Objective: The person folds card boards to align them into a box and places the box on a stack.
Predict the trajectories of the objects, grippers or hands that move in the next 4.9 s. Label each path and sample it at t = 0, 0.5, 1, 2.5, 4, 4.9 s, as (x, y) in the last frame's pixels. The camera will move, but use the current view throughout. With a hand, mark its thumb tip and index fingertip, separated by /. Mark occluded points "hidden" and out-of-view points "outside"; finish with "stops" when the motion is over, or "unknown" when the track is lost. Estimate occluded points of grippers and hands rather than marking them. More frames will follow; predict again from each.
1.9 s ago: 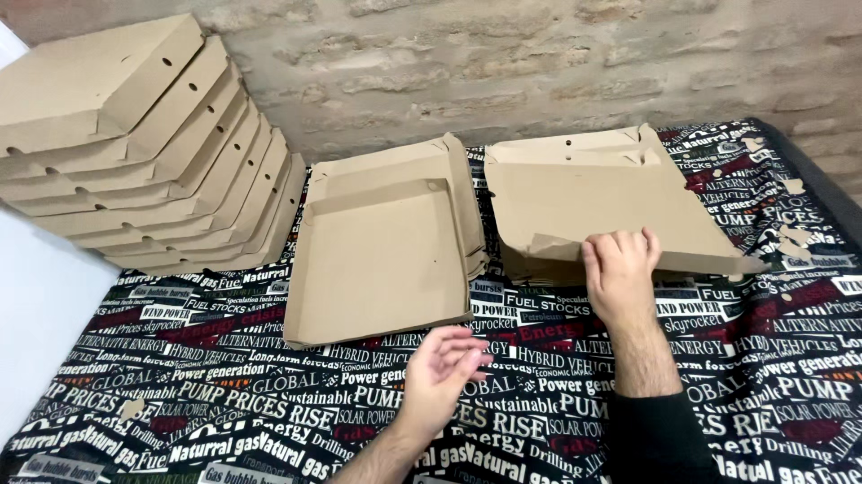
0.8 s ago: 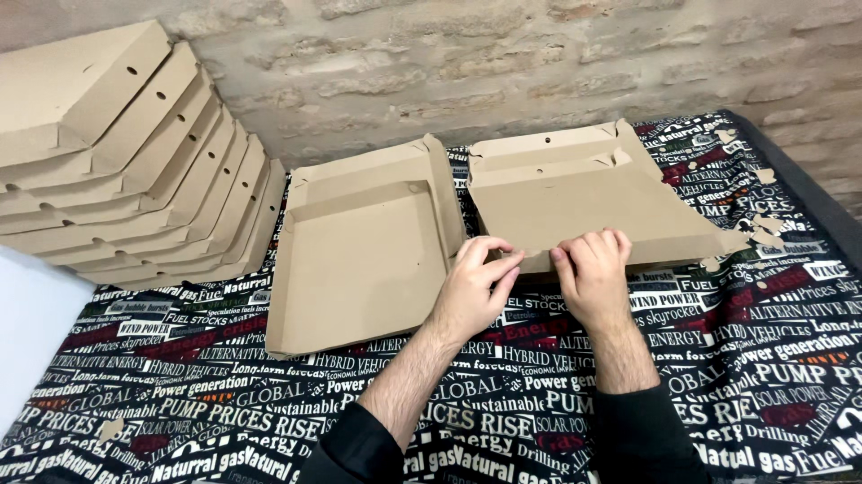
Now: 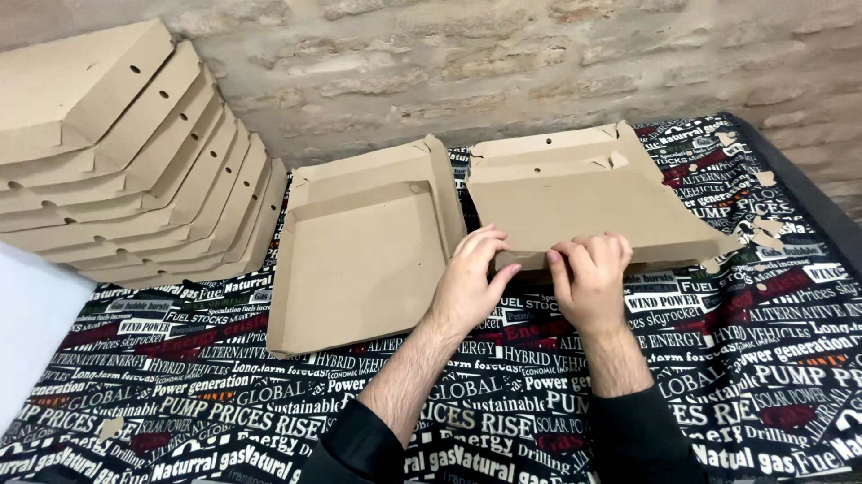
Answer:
brown cardboard pizza box lid: (576, 215) (537, 181) (500, 237) (553, 190) (534, 203) (548, 202)
left hand: (518, 267)/(509, 248) (431, 254)/(415, 245) (376, 271)/(369, 254) (484, 291)/(481, 289) (516, 325)/(507, 297) (497, 305)/(493, 304)
right hand: (550, 252)/(557, 251) (558, 255)/(552, 253) (608, 227)/(585, 242) (585, 245)/(586, 239) (592, 244)/(594, 232) (593, 248)/(596, 237)

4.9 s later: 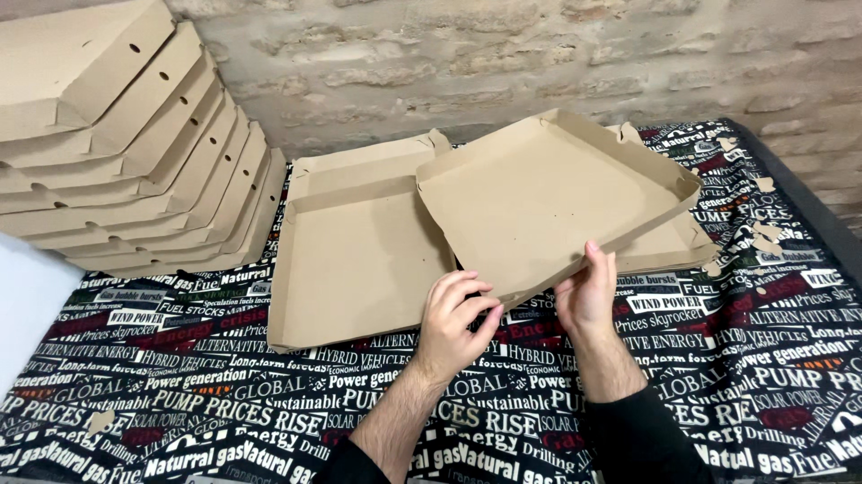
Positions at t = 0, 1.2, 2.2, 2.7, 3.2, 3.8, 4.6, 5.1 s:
brown cardboard pizza box lid: (552, 202) (529, 241) (545, 207) (547, 193) (581, 185) (526, 99) (312, 175) (330, 219)
left hand: (501, 304)/(497, 303) (397, 282)/(403, 281) (505, 310)/(498, 305) (501, 305)/(497, 302) (395, 305)/(392, 294) (312, 351)/(286, 337) (312, 350)/(276, 309) (305, 344)/(276, 315)
right hand: (594, 249)/(597, 238) (657, 233)/(629, 228) (609, 238)/(597, 236) (595, 248)/(593, 239) (637, 254)/(638, 248) (548, 157)/(573, 118) (343, 195)/(340, 166) (338, 264)/(332, 233)

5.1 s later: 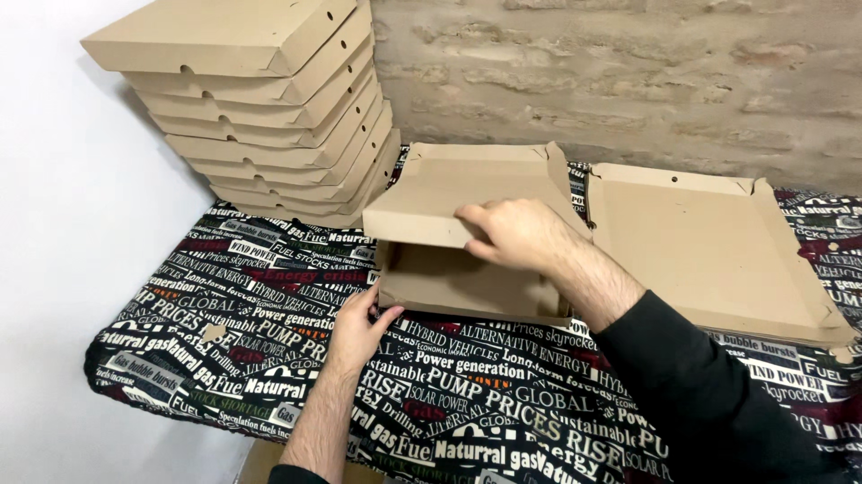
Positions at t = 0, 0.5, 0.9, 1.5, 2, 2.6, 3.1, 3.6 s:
brown cardboard pizza box lid: (471, 204) (473, 229) (475, 234) (480, 240) (479, 240) (476, 249) (466, 287) (500, 292)
left hand: (400, 314)/(380, 281) (399, 310)/(381, 309) (395, 320)/(393, 279) (396, 322)/(391, 278) (382, 295)/(378, 282) (374, 309)/(367, 282) (377, 290)/(374, 281) (349, 280)/(395, 274)
right hand: (470, 247)/(467, 218) (470, 310)/(452, 280) (485, 311)/(484, 274) (562, 326)/(566, 314) (573, 286)/(567, 298) (561, 325)/(574, 325) (557, 313)/(566, 309) (598, 281)/(597, 289)

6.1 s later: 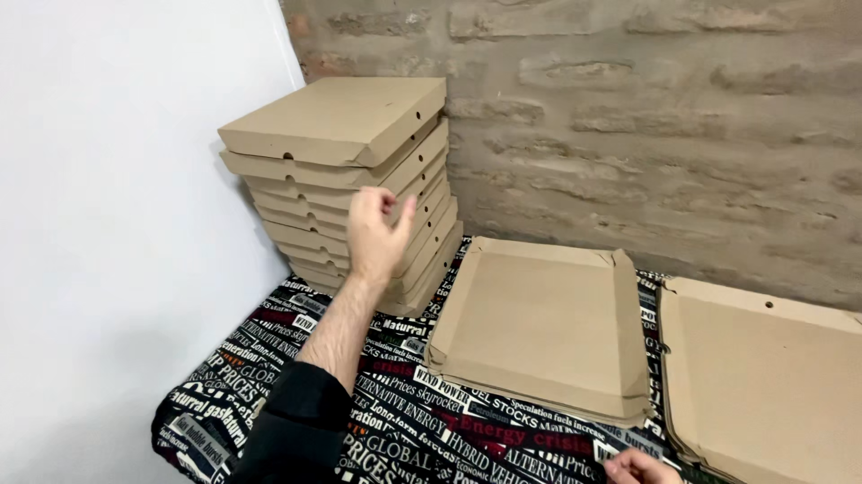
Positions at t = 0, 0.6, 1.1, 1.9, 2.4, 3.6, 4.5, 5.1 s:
brown cardboard pizza box base: (541, 327) (541, 327) (587, 351) (710, 419) (755, 424) (694, 446) (740, 415) outside
left hand: (413, 197)/(397, 204) (572, 408)/(571, 388) (566, 390)/(579, 382) outside/(628, 474) (630, 467)/(628, 464) (530, 402)/(521, 396) (645, 480)/(637, 476) (530, 406)/(533, 414)
right hand: (605, 463)/(612, 480) (608, 467)/(614, 480) (640, 455)/(637, 461) (720, 437)/(716, 449) (715, 438)/(714, 441) (804, 479)/(765, 467) (726, 442)/(721, 452) (849, 480)/(786, 460)

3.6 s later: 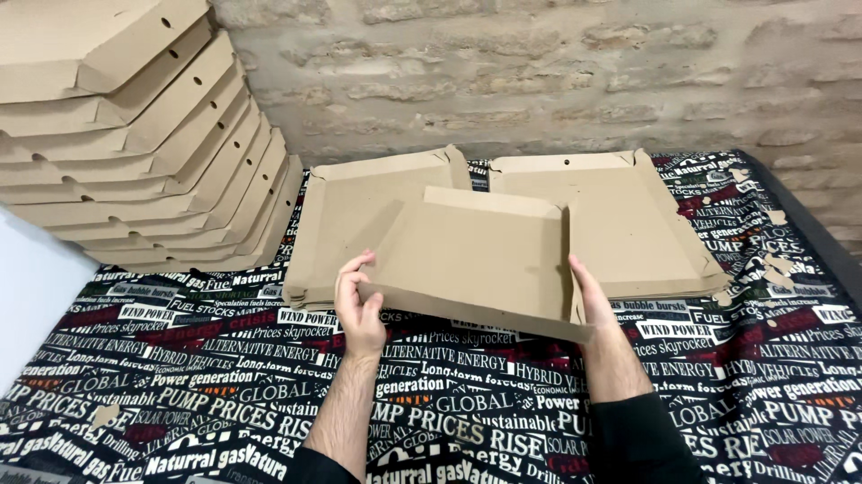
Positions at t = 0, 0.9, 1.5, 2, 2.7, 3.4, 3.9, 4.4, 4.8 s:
brown cardboard pizza box base: (471, 262) (504, 228) (496, 283) (515, 237) (520, 228) (447, 257) (377, 262) stops
brown cardboard pizza box lid: (606, 222) (606, 222) (606, 222) (606, 222) (606, 222) (606, 222) (606, 222) (587, 224) (618, 239)
left hand: (379, 292)/(370, 290) (480, 318)/(475, 318) (373, 293)/(381, 301) (486, 334)/(475, 327) (476, 314)/(467, 301) (521, 360)/(500, 350) (479, 330)/(457, 324) (480, 324)/(458, 317) (504, 292)/(495, 269)
right hand: (584, 273)/(568, 279) (537, 269)/(536, 279) (602, 260)/(572, 265) (586, 260)/(570, 256) (562, 268)/(560, 260) (547, 263)/(538, 255) (539, 301)/(545, 282) (554, 287)/(554, 284) (567, 263)/(569, 259)

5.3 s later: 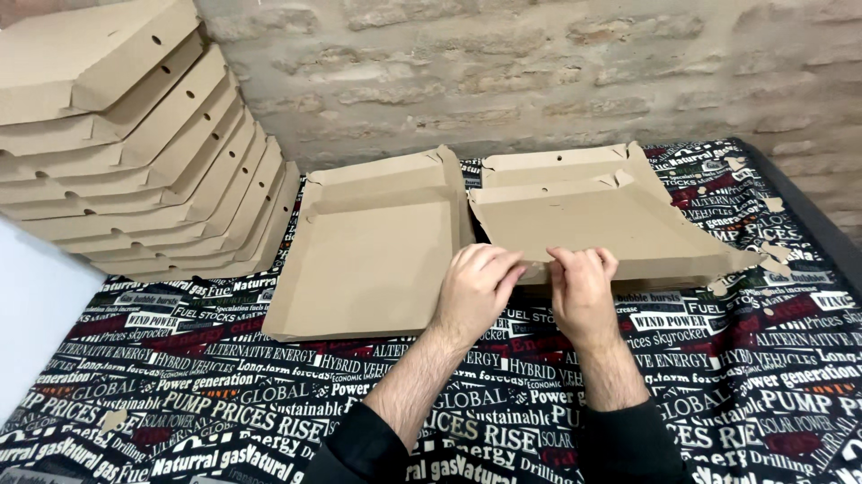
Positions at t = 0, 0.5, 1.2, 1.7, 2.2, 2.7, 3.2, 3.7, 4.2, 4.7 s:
brown cardboard pizza box lid: (586, 229) (596, 225) hidden (549, 220) (508, 208) (483, 204) (489, 205) (463, 258) (484, 210) (479, 214)
left hand: (519, 265)/(522, 257) (520, 267)/(521, 256) (523, 271)/(509, 255) (404, 277)/(394, 269) (455, 296)/(436, 258) (477, 301)/(470, 301) (476, 300)/(467, 291) (412, 294)/(407, 286) (507, 334)/(499, 298) (490, 320)/(486, 317)
right hand: (554, 262)/(549, 250) (554, 263)/(549, 250) (517, 285)/(527, 282) (596, 237)/(587, 238) (590, 251)/(587, 266) (572, 258)/(572, 255) (564, 260)/(568, 250) (658, 245)/(625, 247) (601, 248)/(592, 254) (600, 249)/(580, 247)

